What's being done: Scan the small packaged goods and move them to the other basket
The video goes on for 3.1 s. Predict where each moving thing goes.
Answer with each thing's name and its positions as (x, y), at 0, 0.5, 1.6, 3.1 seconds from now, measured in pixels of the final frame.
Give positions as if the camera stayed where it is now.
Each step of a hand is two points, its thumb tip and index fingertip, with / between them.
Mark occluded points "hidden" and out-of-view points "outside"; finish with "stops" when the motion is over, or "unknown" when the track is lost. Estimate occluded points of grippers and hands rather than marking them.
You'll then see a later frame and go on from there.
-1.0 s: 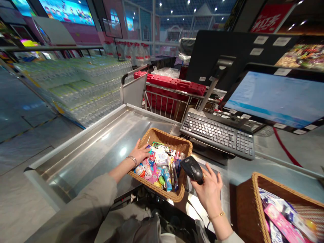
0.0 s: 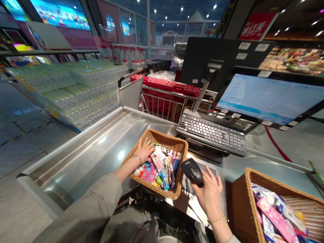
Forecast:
black handheld barcode scanner: (192, 171) (194, 173) (184, 161) (190, 159)
slim pink packet: (157, 161) (156, 162) (169, 149) (179, 144)
left hand: (151, 159)/(156, 150) (152, 160)/(153, 155) (164, 150)/(165, 144) (174, 145)/(175, 140)
right hand: (193, 181)/(193, 178) (195, 183)/(195, 180) (188, 168)/(187, 162) (196, 167)/(193, 162)

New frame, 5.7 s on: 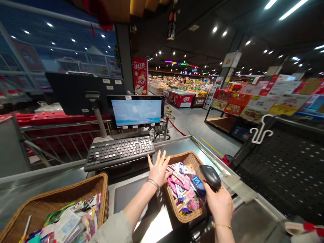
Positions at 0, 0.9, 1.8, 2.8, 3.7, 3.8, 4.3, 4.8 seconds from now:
black handheld barcode scanner: hidden (155, 173) (116, 195) (112, 196) stops
left hand: (172, 171)/(171, 157) (121, 186)/(120, 172) (63, 229)/(60, 212) (47, 235)/(60, 219) (67, 240)/(73, 217) (68, 238)/(73, 217) (71, 212)/(65, 216) (77, 231)/(64, 213)

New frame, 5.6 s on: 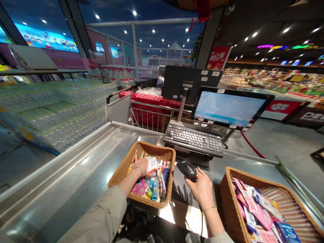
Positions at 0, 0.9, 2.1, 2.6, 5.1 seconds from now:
black handheld barcode scanner: (187, 170) (192, 168) (195, 167) (195, 168) (320, 223)
white box with a red edge: (152, 164) (157, 154) (178, 151) hidden (234, 174)
left hand: (152, 176)/(148, 161) (156, 162)/(151, 150) (176, 159)/(173, 143) unknown
right hand: (188, 178)/(188, 175) (193, 177)/(193, 172) (197, 176)/(197, 170) (197, 178)/(197, 172) (309, 225)/(314, 229)

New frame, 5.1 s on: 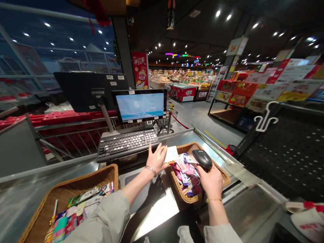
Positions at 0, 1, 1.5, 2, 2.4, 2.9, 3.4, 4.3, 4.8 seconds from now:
black handheld barcode scanner: (202, 159) (180, 156) (146, 164) (134, 173) (131, 175) (131, 174) (133, 174) (129, 175) (125, 179)
white box with a red edge: (171, 155) (192, 158) stops
slim green gum pack: (85, 196) (85, 196) (85, 196) (85, 196) (85, 196) (85, 196) (85, 195) (86, 193) (76, 212)
left hand: (170, 164)/(169, 147) (158, 162)/(153, 149) (127, 179)/(118, 165) (108, 196)/(99, 182) (91, 208)/(84, 194) (87, 203)/(86, 193) unknown
right hand: (198, 165)/(202, 164) (177, 164)/(180, 162) (145, 173)/(149, 169) (134, 182)/(137, 178) (131, 184)/(134, 180) (132, 183)/(135, 180) (132, 182)/(135, 179) (129, 183)/(131, 179) (126, 187)/(128, 183)

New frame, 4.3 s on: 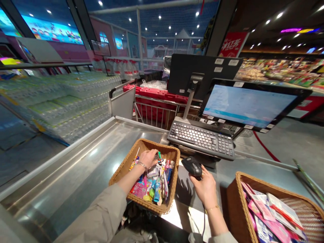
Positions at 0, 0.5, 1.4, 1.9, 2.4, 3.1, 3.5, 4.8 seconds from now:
black handheld barcode scanner: (192, 167) (189, 169) (193, 169) (197, 169) (206, 173) (213, 175) (212, 176) (252, 186)
slim green gum pack: (157, 156) (150, 164) (148, 161) (172, 158) (190, 161) (197, 161) (198, 160) (219, 164)
left hand: (156, 159)/(158, 153) (147, 166)/(147, 160) (145, 163)/(145, 155) (166, 161)/(167, 151) (184, 163)/(185, 153) (190, 164)/(192, 153) (191, 162)/(193, 153) (211, 167)/(212, 155)
right hand: (191, 175)/(193, 172) (189, 177)/(189, 173) (193, 179)/(194, 175) (199, 180)/(198, 173) (210, 185)/(207, 179) (217, 188)/(214, 181) (218, 188)/(214, 180) (249, 196)/(251, 190)

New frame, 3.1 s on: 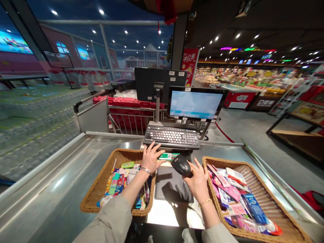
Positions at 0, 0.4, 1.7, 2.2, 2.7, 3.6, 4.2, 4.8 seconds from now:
black handheld barcode scanner: (182, 165) (182, 166) (208, 164) (232, 173) (266, 190) (250, 181) (197, 162) (169, 162)
slim green gum pack: (168, 157) (169, 156) (183, 154) (196, 159) (213, 168) (231, 183) stops
left hand: (164, 161)/(165, 151) (165, 160)/(165, 151) (179, 159)/(179, 149) (192, 163)/(192, 152) (208, 169)/(210, 160) (207, 166)/(201, 150) (175, 163)/(170, 149) (139, 164)/(139, 155)
right hand: (186, 175)/(183, 170) (186, 175)/(183, 169) (206, 173)/(208, 168) (227, 179)/(229, 178) (256, 193)/(259, 197) (242, 184)/(244, 185) (195, 170)/(196, 169) (171, 170)/(171, 165)

